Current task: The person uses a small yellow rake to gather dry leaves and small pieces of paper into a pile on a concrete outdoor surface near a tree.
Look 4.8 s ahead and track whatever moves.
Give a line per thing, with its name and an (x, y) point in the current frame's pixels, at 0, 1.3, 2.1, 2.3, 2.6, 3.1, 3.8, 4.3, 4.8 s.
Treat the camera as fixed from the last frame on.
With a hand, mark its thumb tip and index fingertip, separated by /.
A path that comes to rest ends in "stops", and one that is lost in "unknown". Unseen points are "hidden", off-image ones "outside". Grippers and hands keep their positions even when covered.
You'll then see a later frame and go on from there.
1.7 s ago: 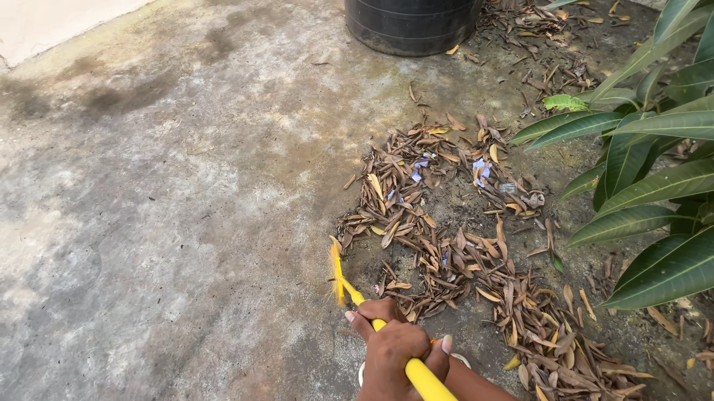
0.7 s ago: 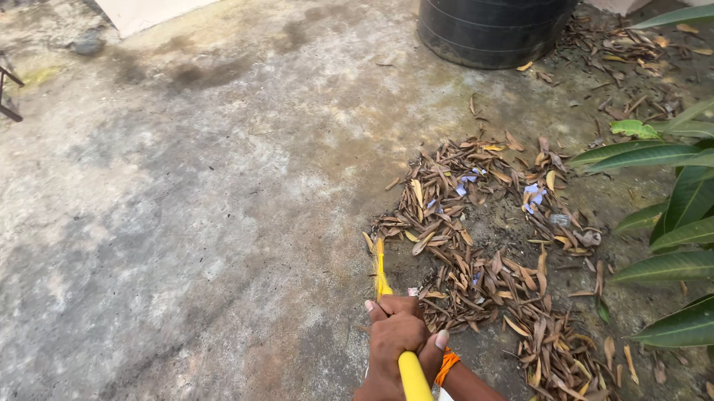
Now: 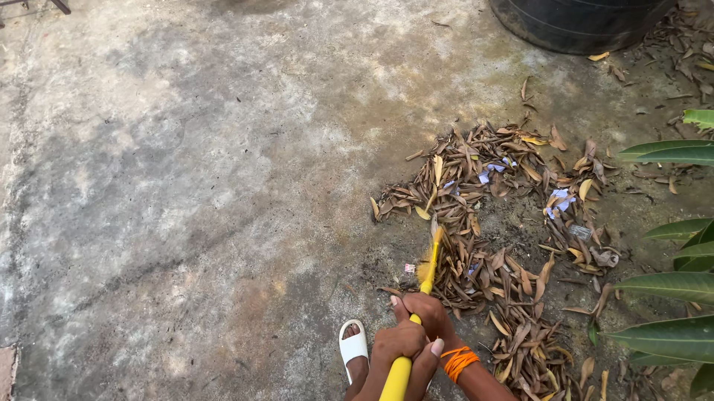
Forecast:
small yellow broom: (416, 317) (406, 320) (392, 338) (381, 333) (394, 346) (450, 291) (405, 318) (426, 321) (437, 352)
pile of dry leaves with paper scraps: (480, 256) (516, 279) (516, 279) (516, 279) (514, 283) (522, 271) (521, 286) stops
left hand: (431, 353)/(416, 354) (460, 361)/(429, 380) (435, 389)/outside (416, 363)/(393, 382) (432, 330)/(417, 346) (495, 287)/(465, 311) (475, 305)/(445, 333) (473, 318)/(444, 335) (491, 348)/(455, 367)
right hand: (395, 302)/(410, 313) (375, 301)/(396, 313) (365, 315)/(383, 329) (358, 318)/(376, 327) (392, 318)/(406, 321) (408, 281)/(404, 272) (419, 294)/(408, 303) (416, 298)/(409, 305) (405, 298)/(424, 312)

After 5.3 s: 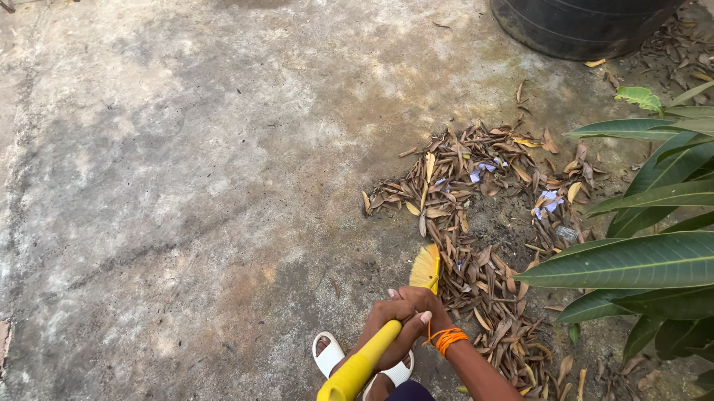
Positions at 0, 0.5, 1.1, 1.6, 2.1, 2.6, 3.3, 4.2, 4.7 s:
small yellow broom: (390, 327) (425, 314) (406, 338) (406, 322) (379, 338) (410, 331) (375, 364) outside outside
pile of dry leaves with paper scraps: (473, 254) (481, 262) (487, 267) (476, 267) stops
left hand: (427, 318)/(408, 334) (471, 359)/(434, 367) (443, 332)/(422, 347) (439, 363)/(404, 380) (438, 365)/(407, 385) (457, 366)/(418, 385) (405, 392)/(376, 399) outside outside
right hand: (394, 298)/(409, 304) (405, 292)/(421, 302) (407, 298)/(422, 309) (385, 294)/(402, 310) (361, 320)/(372, 318) (392, 311)/(405, 314) (365, 332)/(379, 335) (313, 378)/(331, 390) (294, 384)/(320, 400)

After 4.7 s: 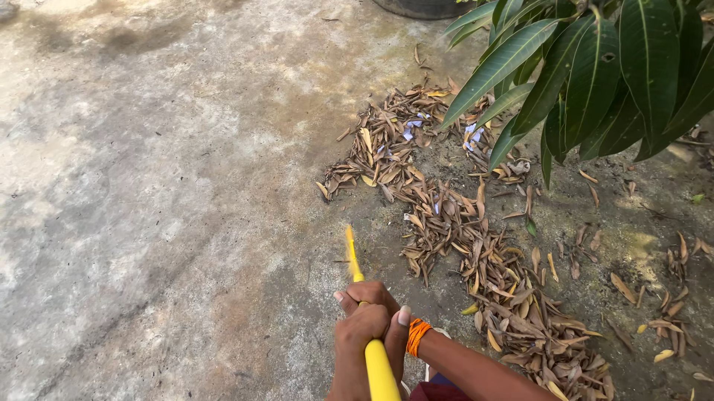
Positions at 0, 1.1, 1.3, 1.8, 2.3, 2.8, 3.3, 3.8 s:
small yellow broom: (364, 304) (482, 311) (509, 304) (566, 296) (561, 294) (541, 266) (468, 224) (444, 191)
pile of dry leaves with paper scraps: (448, 217) (448, 217) (565, 215) (621, 220) (600, 222) (584, 206) (488, 166) (440, 126)
left hand: (403, 314)/(382, 341) (543, 319)/(528, 345) (562, 313)/(547, 334) (645, 318)/(622, 341) (629, 312)/(605, 327) (637, 287)/(613, 306) (518, 229)/(497, 242) (481, 184)/(451, 202)
right hand: (338, 299)/(364, 305) (439, 302)/(457, 305) (468, 295)/(482, 298) (514, 281)/(532, 292) (518, 281)/(530, 288) (490, 255)/(510, 267) (446, 227)/(452, 221) (439, 202)/(446, 208)

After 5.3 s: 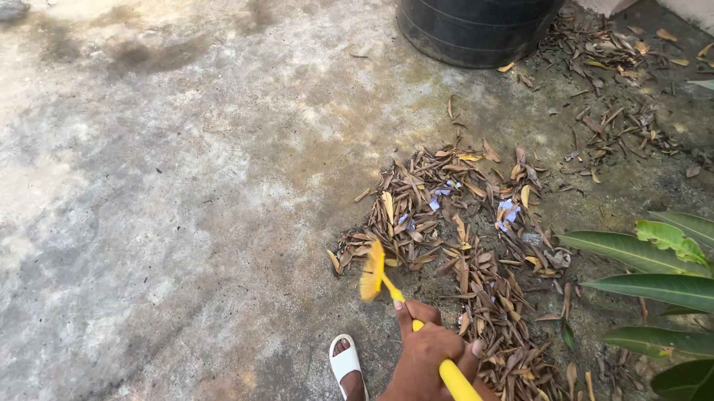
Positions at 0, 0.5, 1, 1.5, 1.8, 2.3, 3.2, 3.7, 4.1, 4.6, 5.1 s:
small yellow broom: (417, 325) (373, 312) (361, 299) (366, 307) (340, 279) (366, 298) (270, 285) (285, 268) (271, 258) (340, 271) (331, 241)
pile of dry leaves with paper scraps: (471, 256) (430, 236) (424, 235) (426, 235) (408, 226) (439, 239) (402, 231) (401, 221) (412, 204) (428, 199) (432, 176)
left hand: (475, 348)/(449, 365) (386, 305)/(366, 324) (373, 317)/(350, 326) (375, 300)/(354, 314) (363, 307)/(334, 317) (358, 300)/(340, 314) (292, 296)/(274, 309) (277, 270)/(269, 282) (280, 272)/(269, 286) (340, 272)/(329, 283) (328, 242)/(316, 256)
right hand: (394, 307)/(407, 315) (375, 288)/(388, 291) (355, 292)/(366, 295) (372, 281)/(385, 295) (332, 264)/(347, 277) (359, 291)/(376, 301) (256, 286)/(279, 290) (277, 260)/(295, 269) (252, 253)/(274, 264) (329, 265)/(343, 273) (316, 235)/(334, 249)

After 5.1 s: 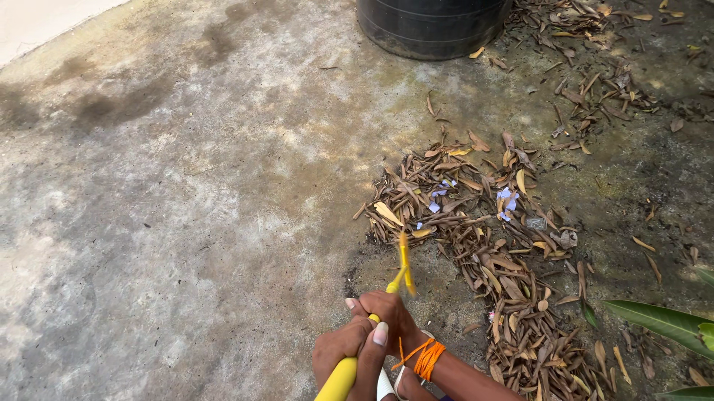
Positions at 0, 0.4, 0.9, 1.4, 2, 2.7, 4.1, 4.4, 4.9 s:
small yellow broom: (374, 319) (337, 334) (375, 328) (361, 339) (362, 331) (380, 349) (402, 356) (442, 350) (422, 350)
left hand: (381, 334)/(370, 354) (382, 342)/(366, 365) (400, 348)/(377, 370) (411, 355)/(391, 374) (388, 354)/(371, 379) (372, 367)/(365, 383) (464, 375)/(447, 395) (477, 369)/(460, 389) (487, 365)/(473, 387)
right hand: (350, 306)/(372, 316) (312, 325)/(337, 329) (353, 317)/(374, 325) (337, 328)/(358, 332) (335, 314)/(358, 324) (361, 335)/(380, 344) (373, 345)/(390, 344) (409, 336)/(427, 342) (388, 337)/(404, 341)

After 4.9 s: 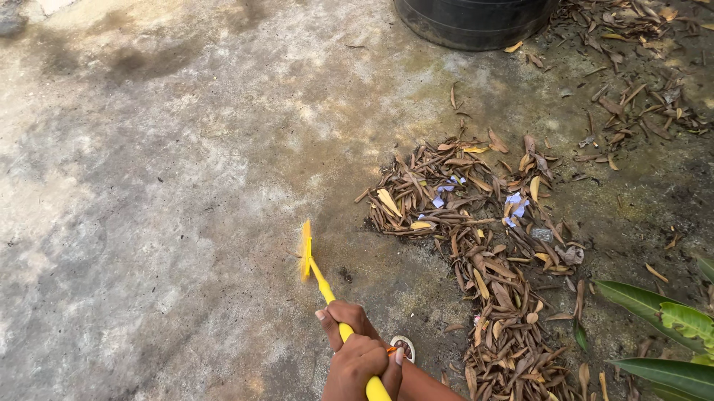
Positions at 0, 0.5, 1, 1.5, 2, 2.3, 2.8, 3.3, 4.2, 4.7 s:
small yellow broom: (345, 330) (377, 324) (371, 326) (419, 317) (413, 310) (434, 291) (337, 227) (352, 209) (365, 201) (385, 169)
pile of dry leaves with paper scraps: (488, 251) (488, 251) (488, 251) (503, 253) (499, 240) (491, 232) (432, 173) (418, 162) (439, 151) (464, 128)
left hand: (397, 354)/(376, 373) (410, 344)/(383, 361) (419, 358)/(395, 370) (444, 353)/(417, 366) (437, 342)/(413, 352) (447, 312)/(422, 320) (355, 249)/(331, 259) (351, 212)/(335, 219) (381, 207)/(360, 210) (396, 162)/(374, 168)
right hand: (320, 311)/(338, 319) (355, 309)/(375, 320) (347, 309)/(366, 317) (397, 293)/(414, 306) (393, 295)/(408, 302) (420, 276)/(433, 287) (326, 217)/(342, 231) (346, 205)/(359, 216) (352, 204)/(367, 211) (369, 168)/(383, 183)

